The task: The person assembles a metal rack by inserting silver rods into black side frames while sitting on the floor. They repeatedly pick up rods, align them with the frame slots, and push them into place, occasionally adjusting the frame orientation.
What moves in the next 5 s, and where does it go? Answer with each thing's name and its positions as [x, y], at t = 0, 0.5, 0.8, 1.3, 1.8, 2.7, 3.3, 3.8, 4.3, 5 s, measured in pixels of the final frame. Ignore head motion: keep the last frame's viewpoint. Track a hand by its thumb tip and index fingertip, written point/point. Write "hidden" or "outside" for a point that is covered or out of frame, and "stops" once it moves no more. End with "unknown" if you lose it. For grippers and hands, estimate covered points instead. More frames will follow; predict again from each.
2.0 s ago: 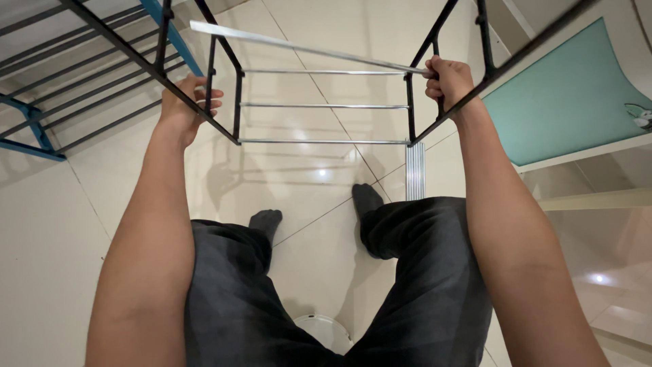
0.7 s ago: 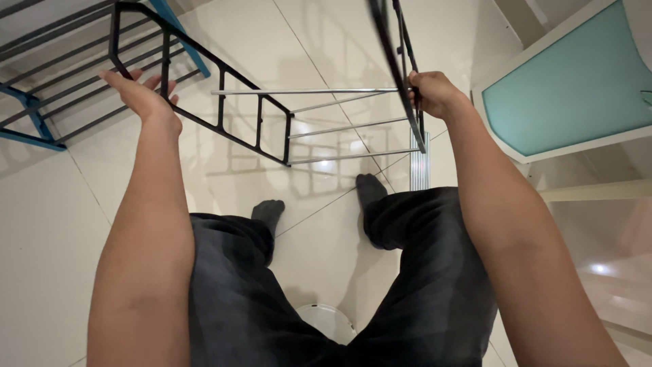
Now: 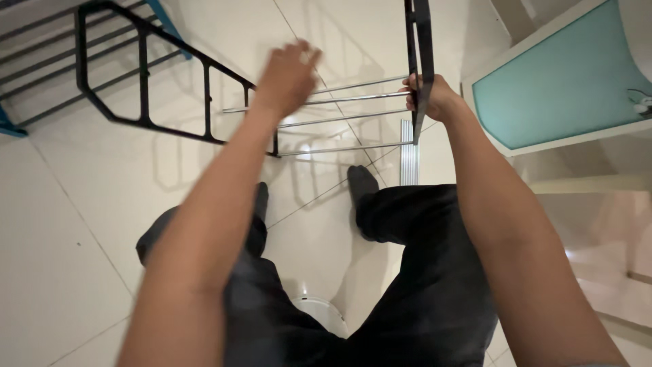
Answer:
black ladder-shaped side frame: [175, 87] [162, 81] [165, 75] [164, 103] [157, 149] [153, 155] [157, 152] [154, 152] [251, 113] [251, 113]
black ladder-shaped side frame: [419, 56] [407, 48] [415, 44] [415, 46] [398, 45] [386, 41] [393, 40] [399, 43] [470, 89] [470, 89]
silver metal rod: [318, 102] [309, 109] [298, 100] [296, 126] [299, 131] [300, 131] [296, 137] [316, 117] [348, 128] [355, 124]
silver metal rod: [346, 149] [334, 153] [327, 152] [321, 161] [333, 165] [334, 157] [327, 152] [324, 147] [336, 142] [336, 142]
silver metal rod: [344, 118] [331, 119] [327, 115] [323, 120] [309, 131] [302, 135] [302, 126] [297, 128] [348, 121] [348, 121]
silver metal rod: [341, 87] [334, 91] [329, 90] [321, 98] [309, 108] [304, 103] [292, 103] [297, 94] [306, 102] [306, 102]
left hand: [314, 79]/[318, 53] [386, 109]/[381, 95] [382, 95]/[381, 95] [378, 95]/[375, 101] [355, 111]/[351, 102] [348, 103]/[342, 100] [340, 107]/[336, 109] [339, 93]/[334, 95] [343, 73]/[338, 79] [353, 88]/[344, 91]
right hand: [410, 74]/[406, 84] [400, 76]/[394, 86] [399, 87]/[398, 96] [396, 91]/[393, 97] [385, 86]/[382, 93] [394, 87]/[389, 89] [390, 105]/[387, 103] [394, 94]/[399, 86] [375, 121]/[386, 118] [375, 215]/[377, 211]

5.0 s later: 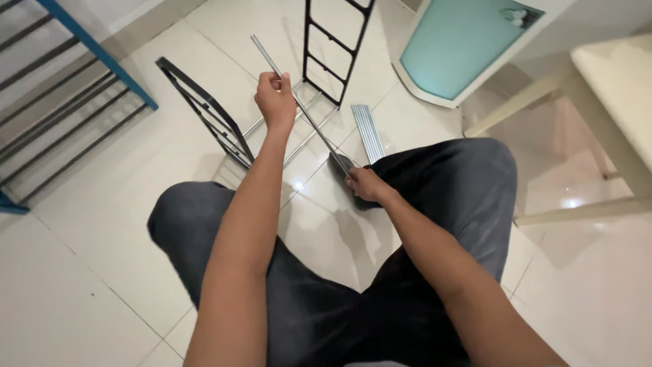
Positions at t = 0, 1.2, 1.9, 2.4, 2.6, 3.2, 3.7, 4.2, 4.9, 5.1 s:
black ladder-shaped side frame: [206, 114] [206, 114] [206, 114] [206, 114] [206, 114] [227, 104] [232, 53] [237, 47] [249, 17] [255, 11]
black ladder-shaped side frame: [334, 36] [334, 36] [334, 36] [334, 36] [334, 36] [334, 36] [334, 36] [321, 36] [302, 80] [313, 97]
silver metal rod: [304, 110] [372, 142] [367, 137] [369, 139] [369, 139] hidden hidden hidden hidden hidden
silver metal rod: [301, 146] [301, 146] [301, 146] [301, 146] [301, 146] [301, 146] [303, 153] [322, 136] [310, 127] [317, 128]
silver metal rod: [304, 110] [304, 110] [304, 110] [304, 110] [304, 110] [304, 110] [290, 134] [301, 116] [280, 122] [291, 126]
silver metal rod: [257, 123] [257, 123] [257, 123] [257, 123] [257, 123] [257, 123] [274, 127] [280, 120] [262, 144] [267, 149]
left hand: [286, 74]/[280, 80] [340, 175]/[337, 168] [332, 180]/[328, 175] [330, 176]/[326, 170] [318, 172]/[311, 171] [272, 152]/[265, 153] [269, 79]/[260, 87] [268, 31]/[261, 49] [277, 59]/[264, 66] [295, 75]/[285, 71]
right hand: [348, 183]/[349, 180] [396, 187]/[393, 186] [391, 180]/[393, 177] [393, 176]/[397, 172] [389, 171]/[396, 167] [375, 131]/[379, 122] [328, 116]/[326, 102] [280, 149]/[271, 130] [274, 61]/[275, 69] [281, 49]/[285, 62]

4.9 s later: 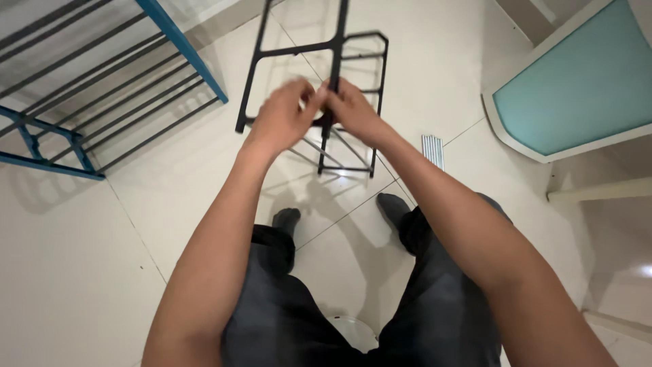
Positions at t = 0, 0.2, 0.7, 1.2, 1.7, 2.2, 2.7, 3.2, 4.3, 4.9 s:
black ladder-shaped side frame: [301, 46] [305, 44] [306, 29] [292, 31] [300, 32] [305, 40] [304, 42] [304, 43] [266, 53] [248, 59]
black ladder-shaped side frame: [354, 102] [359, 123] [355, 139] [367, 131] [371, 144] [383, 150] [381, 150] [387, 147] [400, 125] [404, 115]
silver metal rod: [354, 149] [360, 151] [364, 150] [369, 133] [371, 142] [373, 144] [372, 143] [372, 139] [354, 87] [352, 74]
silver metal rod: [318, 149] [329, 156] [327, 156] [332, 147] [334, 155] [337, 158] [334, 157] [339, 156] [343, 139] [338, 129]
silver metal rod: [301, 156] [304, 163] [295, 160] [296, 152] [296, 158] [302, 165] [299, 162] [303, 162] [323, 161] [326, 157]
left hand: [322, 93]/[309, 95] [337, 116]/[328, 106] [346, 99]/[332, 87] [337, 69]/[321, 68] [340, 71]/[325, 76] [332, 69]/[323, 75] [329, 67]/[319, 74] [320, 64]/[315, 73] [266, 49]/[273, 67] [232, 60]/[246, 73]
right hand: [321, 91]/[321, 99] [330, 80]/[332, 93] [348, 69]/[327, 98] [335, 67]/[334, 90] [337, 61]/[344, 93] [330, 59]/[342, 93] [329, 59]/[345, 92] [338, 56]/[332, 92] [357, 74]/[358, 72] [437, 103]/[446, 113]

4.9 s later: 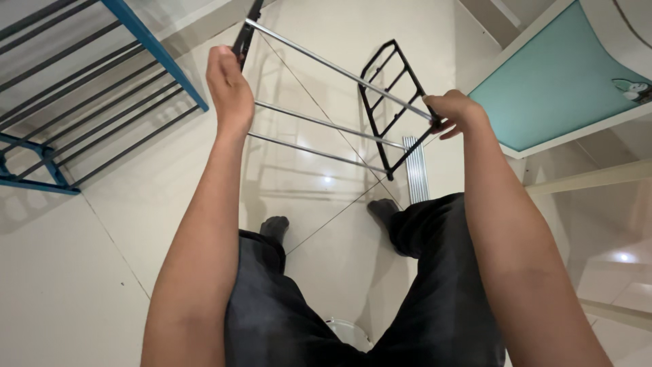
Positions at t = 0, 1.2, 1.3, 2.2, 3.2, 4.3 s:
black ladder-shaped side frame: [242, 46] [282, 101] [284, 106] [271, 105] [262, 109] [254, 110]
black ladder-shaped side frame: [395, 107] [408, 23] [396, 26] [369, 22] [360, 21] [354, 28]
silver metal rod: [341, 70] [337, 101] [333, 105] [309, 123] [303, 128] [292, 126]
silver metal rod: [328, 124] [359, 125] [357, 128] [351, 126] [341, 129] [331, 130]
silver metal rod: [316, 153] [369, 136] [368, 137] [356, 136] [347, 139] [339, 140]
left hand: [223, 49]/[237, 63] [262, 87]/[252, 70] [301, 98]/[295, 82] [351, 101]/[354, 100] [347, 96]/[348, 100] [331, 95]/[338, 97]
right hand: [426, 99]/[434, 109] [410, 46]/[408, 59] [393, 53]/[395, 63] [364, 55]/[373, 77] [356, 51]/[365, 73] [348, 48]/[355, 72]

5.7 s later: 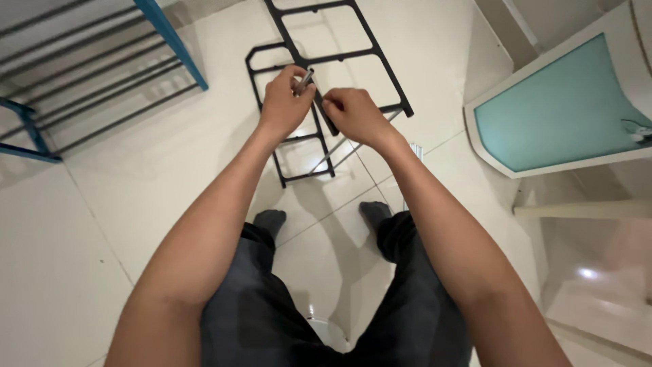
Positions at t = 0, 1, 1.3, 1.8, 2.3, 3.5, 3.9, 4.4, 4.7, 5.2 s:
black ladder-shaped side frame: [288, 112] [299, 123] stops
black ladder-shaped side frame: [331, 36] [334, 103] stops
silver metal rod: [303, 85] [298, 138] [312, 132] [349, 157] [416, 197] [416, 189] [419, 188] hidden hidden hidden
left hand: [313, 86]/[306, 77] [281, 43]/[297, 55] [289, 40]/[291, 55] [343, 80]/[340, 84] [402, 153]/[396, 141] [375, 199]/[369, 192] [373, 202]/[367, 194] [386, 192]/[380, 183] [394, 157]/[392, 146] [334, 114]/[333, 104]
right hand: [326, 103]/[324, 105] [331, 121]/[324, 113] [337, 163]/[328, 168] [359, 220]/[361, 215] [415, 236]/[418, 232] [413, 219]/[415, 221] [412, 218]/[415, 219] [416, 214]/[420, 216] [419, 203]/[424, 203] [451, 143]/[454, 136]

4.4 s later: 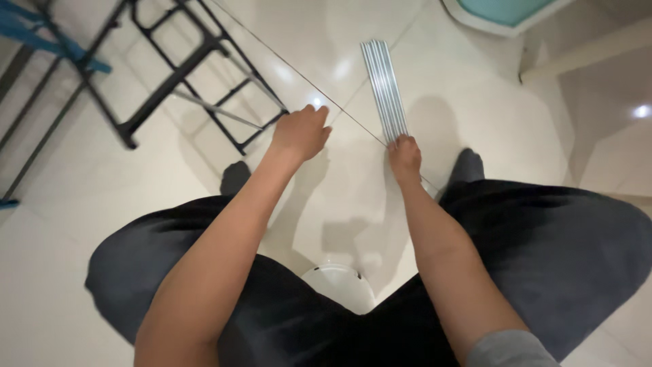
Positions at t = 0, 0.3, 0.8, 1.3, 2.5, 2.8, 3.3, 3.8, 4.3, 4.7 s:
black ladder-shaped side frame: [209, 71] [209, 71] [209, 71] [209, 71] [284, 88] [295, 90] [308, 101] [311, 94] [322, 87] [311, 86]
black ladder-shaped side frame: [127, 36] [127, 36] [127, 36] outside outside outside outside outside outside outside
silver metal rod: [214, 108] [214, 108] [214, 108] [214, 108] [221, 124] [222, 129] [230, 129] [241, 120] [249, 118] [242, 119]
silver metal rod: [253, 79] [253, 79] [253, 79] [253, 79] [268, 101] [266, 102] [278, 106] hidden hidden hidden
left hand: [328, 130]/[319, 120] [293, 83]/[289, 67] [193, 42]/[190, 27] [242, 57]/[226, 32] [169, 21]/[166, 13] [161, 25]/[158, 18] [152, 21]/[147, 11] [155, 11]/[150, 1] [158, 4]/outside [158, 7]/outside
right hand: [392, 144]/[397, 144] [389, 130]/[396, 128] [379, 40]/[384, 28] [273, 30]/[267, 18] [189, 11]/[190, 18] [186, 15]/[186, 21] [183, 19]/[180, 7] outside outside outside

